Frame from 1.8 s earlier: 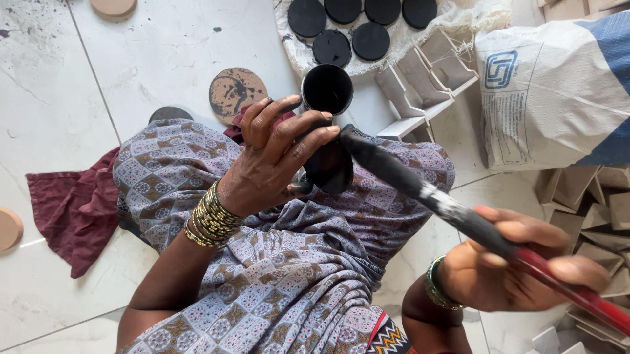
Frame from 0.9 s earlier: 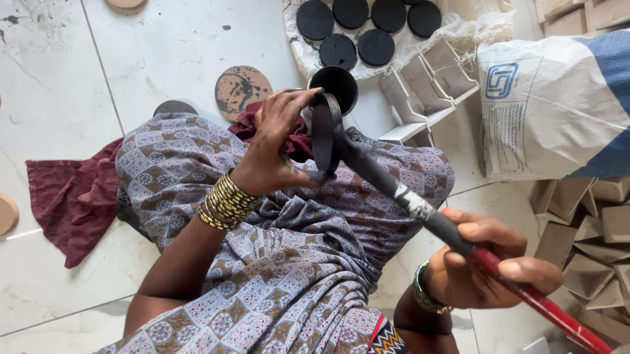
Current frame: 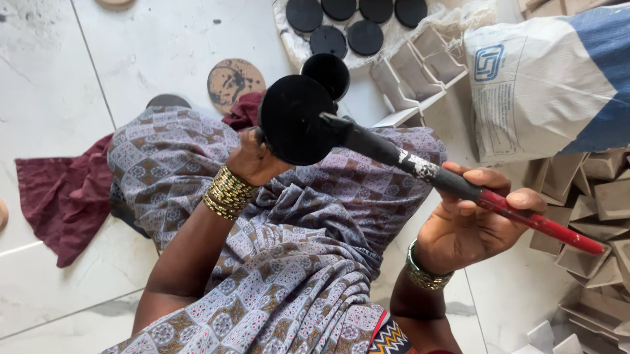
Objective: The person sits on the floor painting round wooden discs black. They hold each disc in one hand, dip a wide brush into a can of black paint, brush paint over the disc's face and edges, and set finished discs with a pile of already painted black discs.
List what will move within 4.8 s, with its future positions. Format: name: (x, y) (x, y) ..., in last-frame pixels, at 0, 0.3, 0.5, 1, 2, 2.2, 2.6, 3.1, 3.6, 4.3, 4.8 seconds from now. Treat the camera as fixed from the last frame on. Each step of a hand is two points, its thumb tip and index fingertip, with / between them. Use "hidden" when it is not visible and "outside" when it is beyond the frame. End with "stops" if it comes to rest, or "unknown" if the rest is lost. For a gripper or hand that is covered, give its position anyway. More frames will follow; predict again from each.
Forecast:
black painted wooden disc: (298, 120) (300, 134) (301, 141) (284, 118) (295, 123) (285, 116) (279, 123) (267, 108) (272, 114) (278, 108) (280, 109)
red-handled wide paintbrush: (453, 182) (424, 165) (424, 177) (394, 176) (400, 153) (387, 175) (409, 177) (405, 179) (415, 166) (433, 192) (435, 196)
left hand: (248, 127)/(296, 118) (252, 151)/(293, 119) (262, 160)/(298, 121) (228, 127)/(290, 107) (245, 127)/(289, 121) (232, 124)/(286, 108) (220, 129)/(281, 112) (214, 129)/(269, 94) (216, 132)/(277, 98) (231, 129)/(279, 106) (244, 135)/(280, 109)
right hand: (469, 198)/(509, 194) (447, 183)/(483, 171) (447, 200)/(484, 184) (422, 191)/(451, 170) (427, 174)/(456, 157) (410, 187)/(437, 168) (433, 192)/(458, 175) (421, 191)/(454, 178) (430, 178)/(463, 168) (449, 205)/(481, 197) (452, 204)/(485, 204)

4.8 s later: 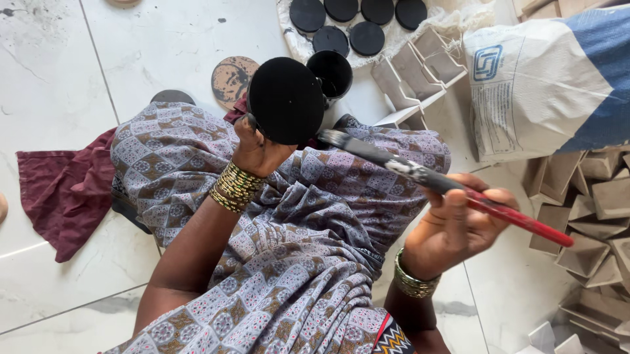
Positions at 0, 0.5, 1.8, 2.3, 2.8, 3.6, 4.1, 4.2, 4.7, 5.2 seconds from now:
black painted wooden disc: (285, 100) (291, 105) (332, 121) (335, 122) (327, 113) (339, 127) (337, 127) (342, 130) (331, 120) (340, 125)
red-handled wide paintbrush: (440, 183) (406, 170) (394, 177) (393, 178) (442, 186) (470, 200) (446, 199) (407, 193) (450, 190) (429, 176)
left hand: (249, 125)/(285, 101) (251, 117)/(292, 101) (336, 157)/(323, 76) (342, 160)/(327, 76) (334, 152)/(309, 65) (338, 169)/(341, 94) (341, 163)/(335, 89) (340, 165)/(338, 93) (337, 165)/(318, 78) (351, 159)/(325, 81)
right hand: (458, 189)/(490, 190) (425, 174)/(453, 162) (391, 181)/(435, 181) (388, 183)/(430, 184) (442, 194)/(485, 204) (462, 207)/(516, 214) (439, 201)/(486, 204) (400, 195)/(443, 195) (445, 194)/(489, 205) (421, 184)/(460, 190)

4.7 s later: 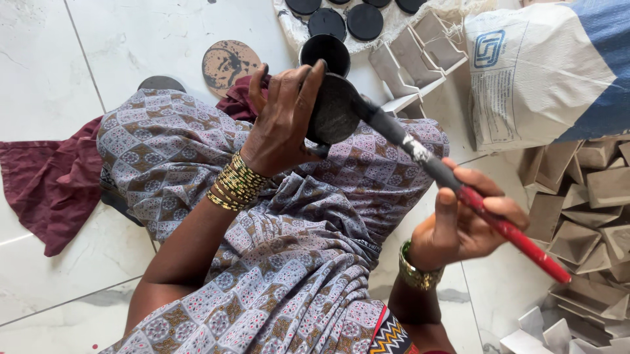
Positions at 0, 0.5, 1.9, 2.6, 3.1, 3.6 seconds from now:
black painted wooden disc: (330, 109) (339, 114) (322, 109) (301, 82) (284, 82) (250, 71)
red-handled wide paintbrush: (453, 183) (431, 169) (456, 167) (413, 170) (402, 108) (353, 65)
left hand: (335, 155)/(316, 65) (350, 150)/(324, 67) (327, 149)/(258, 47) (273, 85)/(303, 71) (240, 85)/(286, 72) (220, 59)/(256, 58)
right hand: (447, 188)/(492, 199) (424, 178)/(463, 183) (474, 183)/(509, 175) (428, 186)/(465, 178) (417, 118)/(447, 108) (344, 71)/(368, 62)

